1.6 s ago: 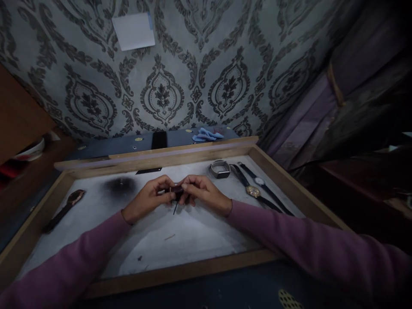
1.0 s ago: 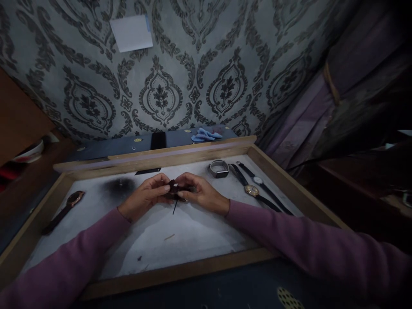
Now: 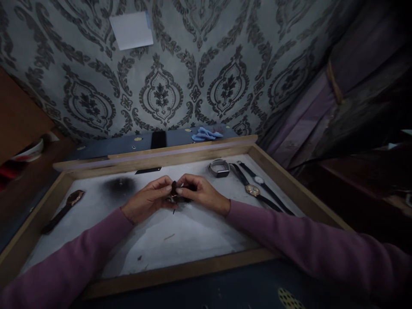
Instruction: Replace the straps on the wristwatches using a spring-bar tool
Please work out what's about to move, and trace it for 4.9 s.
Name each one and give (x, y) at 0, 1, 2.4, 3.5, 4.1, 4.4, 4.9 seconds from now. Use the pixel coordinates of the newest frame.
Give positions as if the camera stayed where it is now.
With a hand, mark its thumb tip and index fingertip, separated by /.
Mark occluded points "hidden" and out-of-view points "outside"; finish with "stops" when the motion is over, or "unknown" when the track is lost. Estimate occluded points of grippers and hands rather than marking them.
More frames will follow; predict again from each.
right hand: (174, 192)/(178, 190) (173, 200)/(180, 195) (175, 200)/(176, 191) (176, 198)/(176, 194) (175, 195)/(177, 189) (176, 197)/(179, 194) (173, 203)/(179, 200)

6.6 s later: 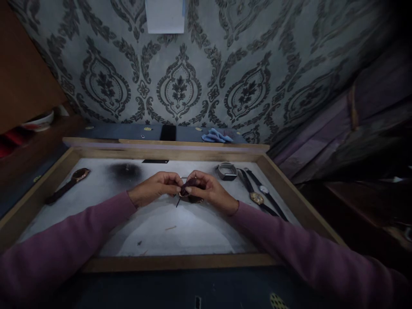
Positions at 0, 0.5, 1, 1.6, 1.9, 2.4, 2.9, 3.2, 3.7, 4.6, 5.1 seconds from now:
left hand: (183, 191)/(182, 189) (182, 192)/(179, 189) (182, 196)/(182, 192) (184, 197)/(183, 193) (182, 197)/(180, 194) (182, 200)/(180, 197) (185, 200)/(180, 196) (186, 198)/(180, 194) (188, 197)/(183, 193) (185, 187)/(181, 189) (181, 180)/(181, 183)
right hand: (185, 189)/(189, 184) (184, 192)/(186, 187) (185, 193)/(188, 189) (184, 196)/(189, 190) (184, 196)/(188, 191) (185, 199)/(188, 194) (184, 201)/(186, 189) (186, 201)/(185, 184) (186, 200)/(188, 183) (184, 197)/(185, 188) (194, 189)/(193, 184)

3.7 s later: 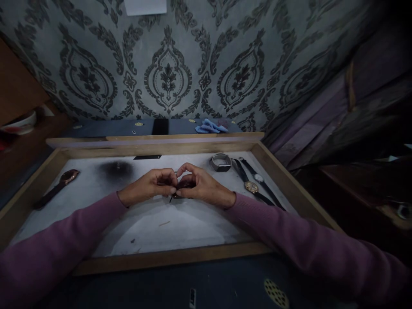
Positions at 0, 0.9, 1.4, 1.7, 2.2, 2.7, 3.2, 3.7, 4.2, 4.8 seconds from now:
rose-gold watch with buckled brown strap: (180, 188) (177, 185) (179, 187) (179, 187) (183, 188) (182, 188) (178, 184) (174, 186) (171, 190) (169, 192)
left hand: (178, 191)/(174, 188) (174, 181)/(171, 184) (170, 174)/(171, 178) (169, 174)/(172, 176) (174, 178)/(173, 181) (171, 176)/(172, 179) (170, 169)/(168, 179) (174, 182)/(164, 184) (173, 186)/(163, 189) (172, 194)/(166, 184)
right hand: (177, 195)/(179, 177) (175, 192)/(176, 182) (185, 183)/(184, 178) (180, 181)/(177, 174) (176, 188)/(179, 181) (178, 187)/(180, 180) (179, 192)/(180, 180) (178, 191)/(177, 186) (175, 191)/(173, 186) (172, 197)/(170, 190)

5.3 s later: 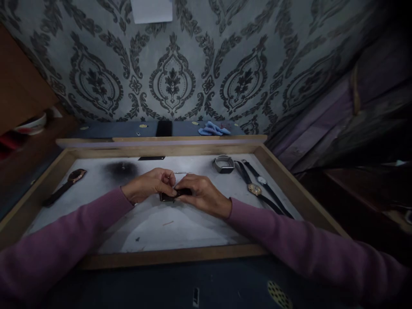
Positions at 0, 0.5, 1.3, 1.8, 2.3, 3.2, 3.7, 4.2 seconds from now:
rose-gold watch with buckled brown strap: (172, 194) (173, 193) (173, 193) (174, 192) (185, 182) (202, 164) (204, 163) (206, 162)
left hand: (177, 195)/(172, 187) (178, 193)/(174, 188) (180, 190)/(173, 188) (181, 186)/(174, 181) (186, 181)/(183, 170) (205, 156)/(203, 158) unknown
right hand: (174, 199)/(173, 194) (178, 196)/(179, 188) (175, 196)/(175, 191) (177, 194)/(178, 189) (186, 174)/(189, 178) (278, 125)/(266, 129) (279, 126)/(267, 130) (264, 130)/(255, 136)

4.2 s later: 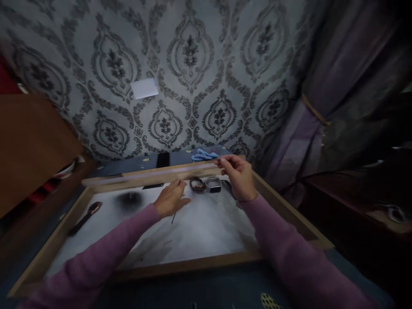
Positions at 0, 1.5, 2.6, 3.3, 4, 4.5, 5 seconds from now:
rose-gold watch with open brown leather strap: (92, 210) (111, 209) (167, 201) (170, 200) (170, 197) (171, 192) (168, 195)
left hand: (188, 200)/(188, 189) (119, 209)/(119, 205) (170, 205)/(168, 203) (169, 205)/(171, 203) (168, 199)/(170, 203) (170, 196)/(169, 198) (171, 205)/(173, 206)
right hand: (219, 158)/(218, 162) (183, 206)/(176, 201) (184, 207)/(185, 205) (188, 210)/(186, 209) (177, 196)/(180, 195) (173, 199)/(171, 192) (169, 201)/(170, 196)

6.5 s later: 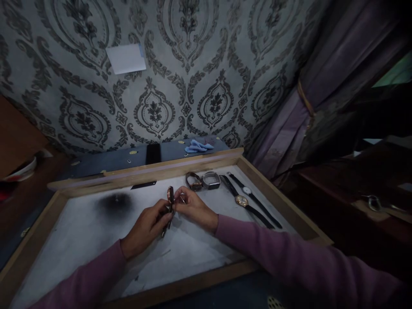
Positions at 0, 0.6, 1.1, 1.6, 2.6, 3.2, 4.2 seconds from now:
rose-gold watch with open brown leather strap: (171, 197) (169, 199) (166, 188) (164, 185) (170, 203) (168, 209) (165, 211)
left hand: (172, 214)/(174, 214) (174, 211)/(172, 211) (164, 208)/(160, 200) (155, 197)/(156, 195) (138, 192)/(143, 186) (150, 203)/(150, 196) (157, 208)/(158, 202)
right hand: (170, 208)/(176, 199) (173, 207)/(176, 197) (182, 198)/(182, 188) (184, 195)/(182, 187) (166, 210)/(170, 201) (162, 220)/(168, 204) (161, 220)/(167, 205)

